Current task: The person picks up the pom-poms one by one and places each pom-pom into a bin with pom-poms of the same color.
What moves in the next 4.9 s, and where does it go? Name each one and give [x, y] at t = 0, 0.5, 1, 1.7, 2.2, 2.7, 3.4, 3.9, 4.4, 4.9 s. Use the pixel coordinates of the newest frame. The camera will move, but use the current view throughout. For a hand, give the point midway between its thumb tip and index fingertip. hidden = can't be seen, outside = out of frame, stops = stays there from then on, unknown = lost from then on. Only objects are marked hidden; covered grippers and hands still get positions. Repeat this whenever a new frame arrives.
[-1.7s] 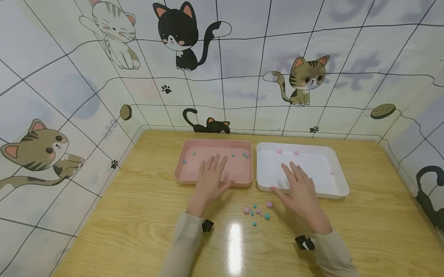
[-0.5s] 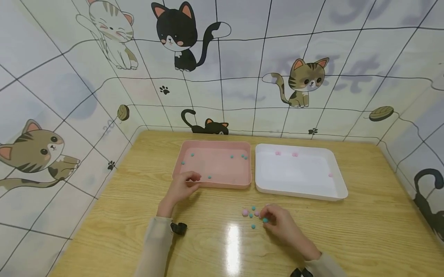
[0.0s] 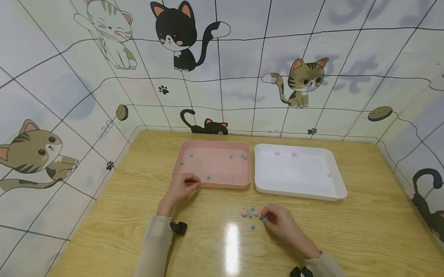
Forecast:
large teal pom-pom: [265, 220] [261, 206] [251, 194] [239, 182] [233, 174] [226, 162] [221, 156] [213, 177] stops
right hand: [266, 222] [262, 207] [253, 195] [242, 181] [235, 173] [228, 162] [224, 155] [227, 154] [236, 164] [243, 177]

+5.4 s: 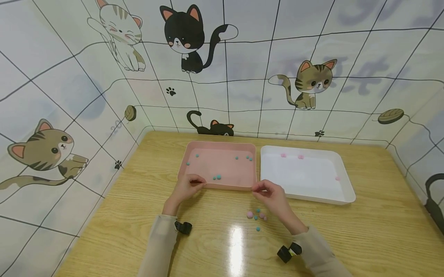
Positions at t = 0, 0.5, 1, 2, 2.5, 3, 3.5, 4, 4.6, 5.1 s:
small teal pom-pom: [258, 211] [258, 211] [258, 211] [257, 210] [256, 206] [254, 199] [253, 192] [253, 184] [249, 177] [245, 172]
right hand: [255, 192] [257, 201] [257, 205] [259, 208] [257, 205] [256, 197] [255, 191] [255, 183] [252, 175] [248, 170]

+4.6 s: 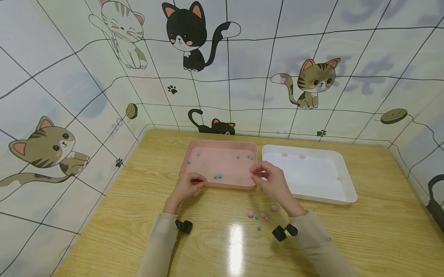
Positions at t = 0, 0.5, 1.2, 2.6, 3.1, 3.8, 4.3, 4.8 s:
small teal pom-pom: [251, 176] [247, 171] [241, 166] [233, 160] [223, 176] stops
right hand: [253, 174] [250, 169] [244, 164] [236, 159] [237, 159] [245, 168] [253, 191] [254, 205]

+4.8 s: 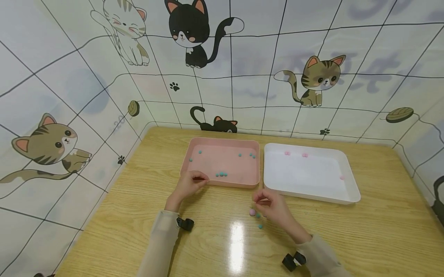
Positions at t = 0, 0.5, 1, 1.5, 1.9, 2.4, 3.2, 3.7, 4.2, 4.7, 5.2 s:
small teal pom-pom: [260, 226] [260, 226] [260, 226] [260, 226] [260, 226] [258, 223] [256, 208] [253, 202] [252, 191] [249, 184] [246, 179]
right hand: [256, 204] [258, 216] [259, 224] [260, 227] [260, 227] [260, 223] [254, 208] [253, 200] [253, 189] [250, 181] [248, 177]

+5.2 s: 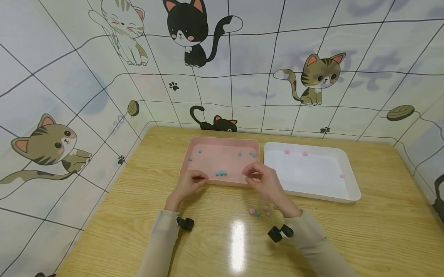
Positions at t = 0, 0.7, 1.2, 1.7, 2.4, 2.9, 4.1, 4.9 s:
small teal pom-pom: [246, 178] [241, 175] [239, 171] [239, 168] [229, 173] stops
right hand: [247, 176] [242, 173] [241, 169] [241, 166] [241, 164] [245, 169] [257, 198] [255, 212]

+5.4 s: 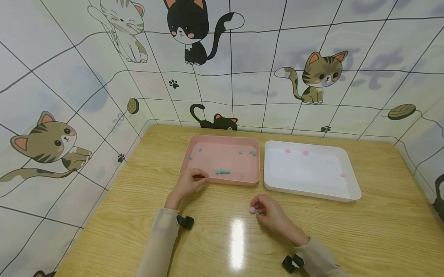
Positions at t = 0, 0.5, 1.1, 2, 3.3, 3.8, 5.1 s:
small teal pom-pom: [257, 214] [257, 212] [257, 201] [254, 189] [247, 175] [244, 170] [239, 161]
right hand: [258, 212] [257, 210] [259, 198] [256, 186] [249, 171] [246, 166] [241, 159]

